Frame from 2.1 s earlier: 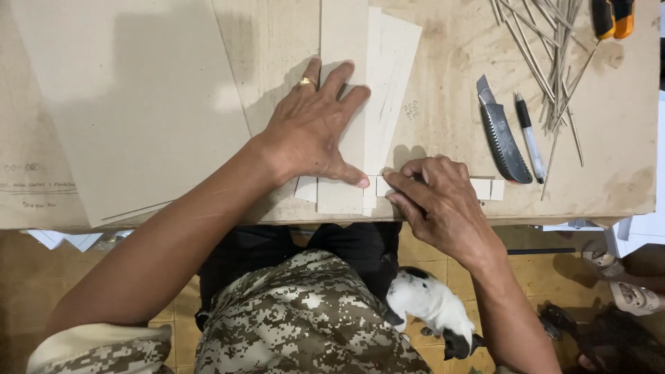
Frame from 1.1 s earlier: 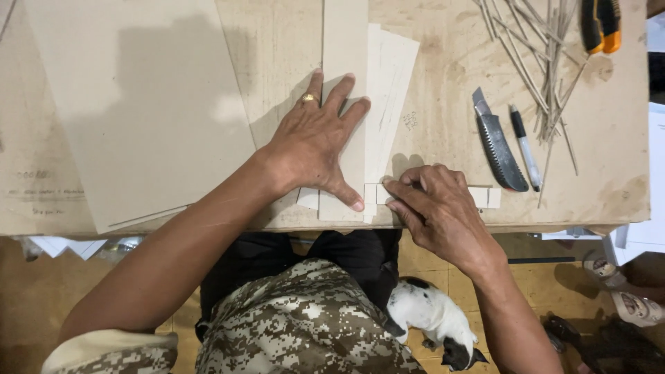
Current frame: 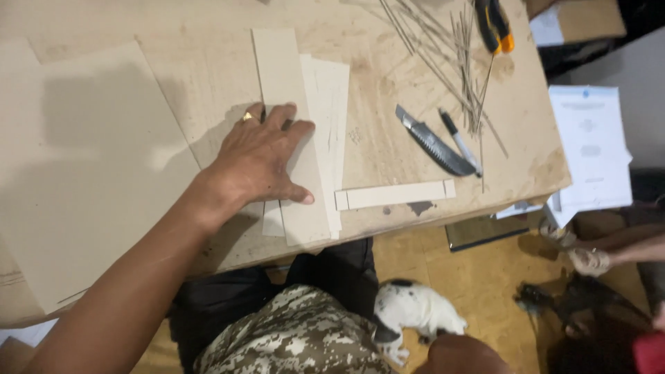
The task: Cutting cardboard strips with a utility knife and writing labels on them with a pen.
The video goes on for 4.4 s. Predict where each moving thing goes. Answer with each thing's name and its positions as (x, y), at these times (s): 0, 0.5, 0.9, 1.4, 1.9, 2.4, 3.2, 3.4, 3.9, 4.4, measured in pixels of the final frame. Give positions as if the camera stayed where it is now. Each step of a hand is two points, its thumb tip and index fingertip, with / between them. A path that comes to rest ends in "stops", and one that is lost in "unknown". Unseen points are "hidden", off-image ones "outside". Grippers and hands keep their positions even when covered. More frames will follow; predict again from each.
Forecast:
grey utility knife: (435, 143) (435, 143) (421, 136) (448, 118) (425, 123) (326, 93) (311, 84) (309, 85) (324, 155) (345, 260)
short cardboard gauge strip with pen marks: (395, 194) (396, 200) (398, 176) (394, 172) (417, 139) stops
left hand: (305, 204)/(310, 130) (308, 207)/(312, 130) (310, 206)/(303, 122) (309, 209)/(300, 119) (312, 209)/(300, 111) (308, 206)/(296, 109) (311, 212)/(296, 109) (310, 214)/(294, 110) (310, 219)/(297, 110) (315, 219)/(302, 106)
right hand: (182, 317)/(151, 258) (378, 231)/(378, 218) (405, 161)/(407, 146) (442, 133)/(455, 104) (402, 138)/(420, 111) (324, 107)/(332, 74) (311, 101)/(316, 72) (313, 100)/(315, 73) (329, 183)/(332, 144) (347, 296)/(352, 249)

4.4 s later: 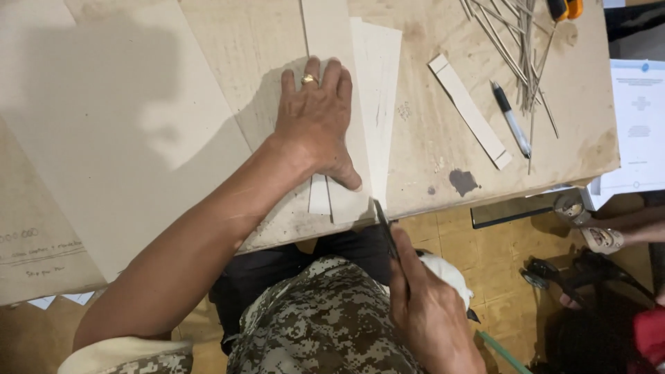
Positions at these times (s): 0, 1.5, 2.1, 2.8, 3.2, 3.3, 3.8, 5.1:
grey utility knife: (388, 235) (360, 44) (365, 78) (389, 244) (399, 251) (425, 227) (371, 48) (383, 193)
right hand: (391, 269)/(395, 224) (367, 78)/(369, 39) (376, 105)/(372, 73) (394, 281)/(399, 234) (406, 282)/(410, 237) (420, 253)/(428, 209) (373, 84)/(375, 46) (390, 227)/(392, 183)

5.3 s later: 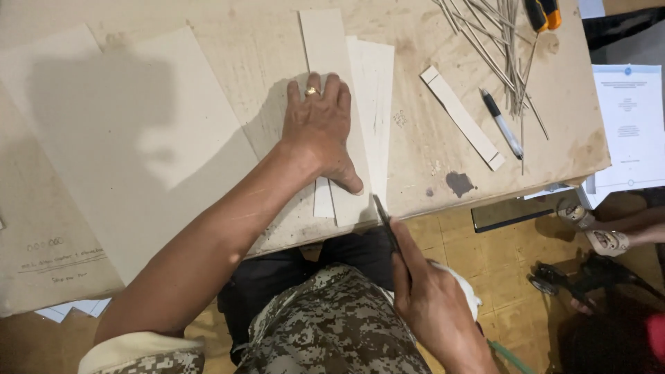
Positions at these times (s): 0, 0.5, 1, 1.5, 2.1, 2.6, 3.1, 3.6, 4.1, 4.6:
grey utility knife: (389, 229) (412, 257) (370, 69) (356, 64) (384, 196) (438, 209) (447, 193) (430, 195) (464, 175) (560, 117)
narrow plain cardboard strip: hidden hidden hidden hidden hidden (369, 133) (391, 138) (304, 77) outside outside
left hand: (357, 198)/(343, 87) (358, 196)/(347, 84) (358, 199)/(342, 93) (358, 196)/(342, 95) (358, 198)/(344, 89) (358, 198)/(344, 89) (362, 193)/(346, 115) (322, 131)/(316, 122) (356, 294)/(347, 249) outside/(365, 333)
right hand: (393, 266)/(396, 218) (409, 275)/(412, 232) (371, 97)/(373, 58) (362, 82)/(359, 51) (390, 225)/(391, 185) (413, 231)/(447, 186) (401, 217)/(461, 176) (396, 215)/(442, 180) (462, 197)/(471, 165) (558, 127)/(569, 112)

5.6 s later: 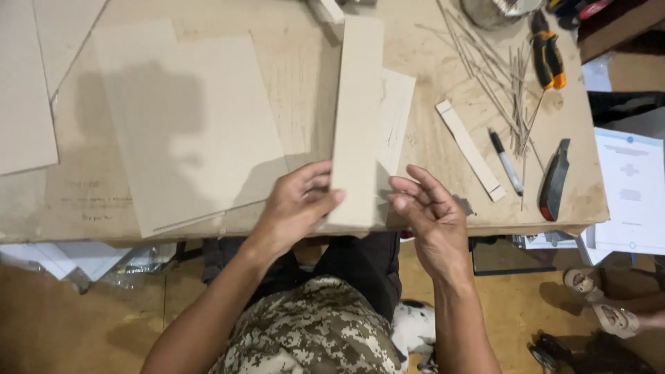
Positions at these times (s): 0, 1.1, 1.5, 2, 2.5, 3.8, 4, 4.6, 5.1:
wide long cardboard strip: (357, 123) (147, 101) (159, 112) (149, 105) (177, 101) (338, 134) (338, 134) (335, 123) (335, 131)
narrow plain cardboard strip: (328, 8) (328, 8) outside outside stops
left hand: (346, 200)/(336, 165) (190, 184)/(170, 164) (194, 187)/(177, 168) (197, 188)/(178, 169) (223, 193)/(204, 173) (350, 197)/(347, 179) stops
right hand: (394, 202)/(410, 168) (336, 150)/(362, 120) (261, 29)/(283, 4) outside (488, 140)/(489, 129) (403, 182)/(399, 168) stops

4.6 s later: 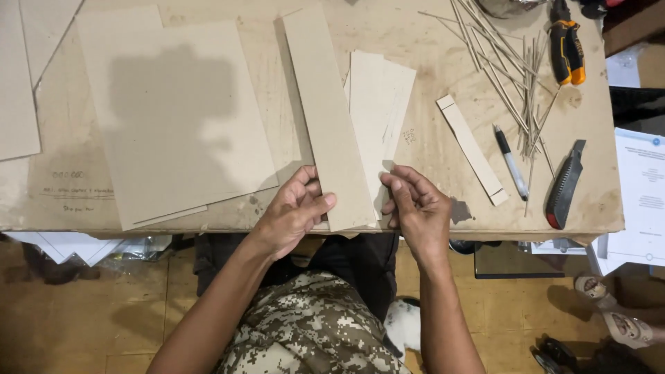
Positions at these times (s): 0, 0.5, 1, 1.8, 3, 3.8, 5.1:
short cardboard gauge strip with pen marks: (472, 150) (472, 150) (465, 144) (431, 198) stops
wide long cardboard strip: (328, 117) (331, 125) (320, 118) (333, 125) (354, 128) stops
left hand: (333, 198)/(332, 178) (335, 200)/(335, 178) (304, 196)/(301, 181) (319, 190)/(317, 178) (340, 194)/(329, 153) (358, 225)/(355, 201) (362, 222)/(365, 203)
right hand: (397, 182)/(396, 167) (399, 182)/(399, 167) (456, 129)/(462, 118) (406, 209)/(393, 193) (404, 210)/(395, 200) (403, 209)/(393, 199) (404, 208)/(392, 194)

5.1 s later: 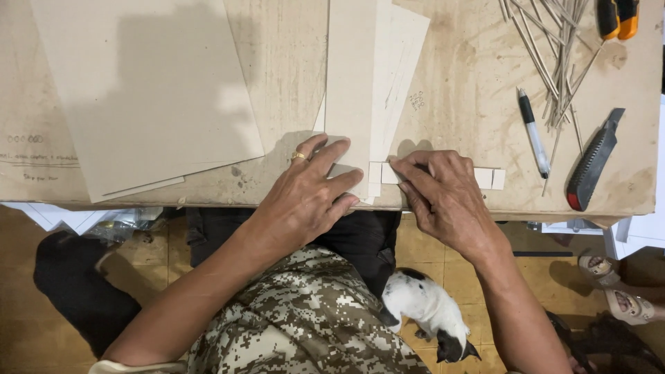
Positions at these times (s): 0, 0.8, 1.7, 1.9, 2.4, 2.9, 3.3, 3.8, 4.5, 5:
short cardboard gauge strip with pen marks: (436, 176) (436, 176) (437, 174) (438, 175) (447, 167) (467, 17) (449, 11) stops
left hand: (356, 199)/(361, 178) (354, 199)/(359, 177) (356, 195)/(362, 176) (355, 197)/(361, 178) (356, 182)/(361, 155) (360, 187)/(375, 87) (363, 198)/(375, 93) (363, 200)/(376, 86) (362, 192)/(381, 96) (362, 198)/(381, 98)
right hand: (404, 184)/(393, 168) (401, 184)/(391, 171) (404, 185)/(392, 169) (405, 185)/(392, 171) (411, 178)/(402, 156) (432, 29)/(421, 4) (418, 30)/(402, 1) (416, 28)/(403, 0) stops

